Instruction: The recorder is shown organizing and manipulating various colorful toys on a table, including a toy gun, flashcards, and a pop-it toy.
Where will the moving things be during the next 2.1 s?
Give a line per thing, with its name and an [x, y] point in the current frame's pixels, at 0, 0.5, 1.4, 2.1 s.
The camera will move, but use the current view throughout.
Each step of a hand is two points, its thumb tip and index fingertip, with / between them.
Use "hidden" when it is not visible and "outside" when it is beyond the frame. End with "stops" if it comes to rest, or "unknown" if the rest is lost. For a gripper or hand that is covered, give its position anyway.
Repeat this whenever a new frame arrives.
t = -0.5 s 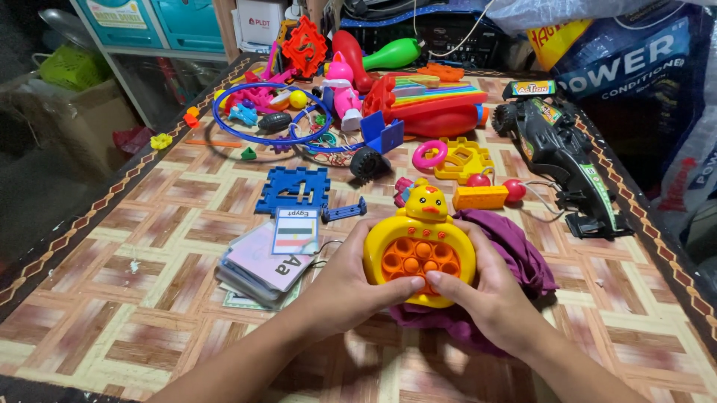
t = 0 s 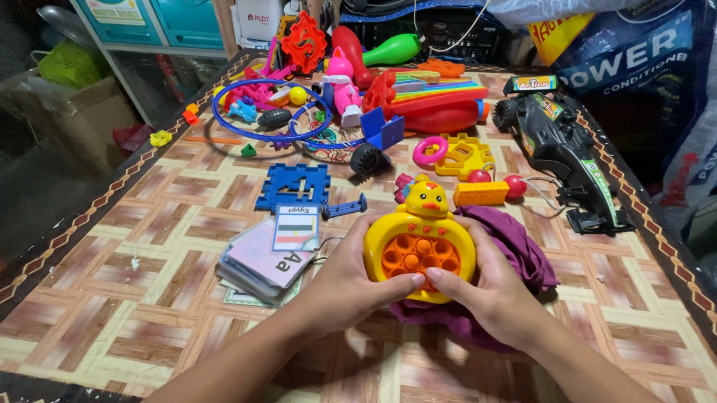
left hand: [421, 282]/[404, 222] [419, 282]/[404, 223] [390, 234]/[409, 231] [396, 237]/[408, 227]
right hand: [433, 273]/[434, 224] [430, 274]/[430, 228] [451, 244]/[430, 228] [457, 245]/[430, 229]

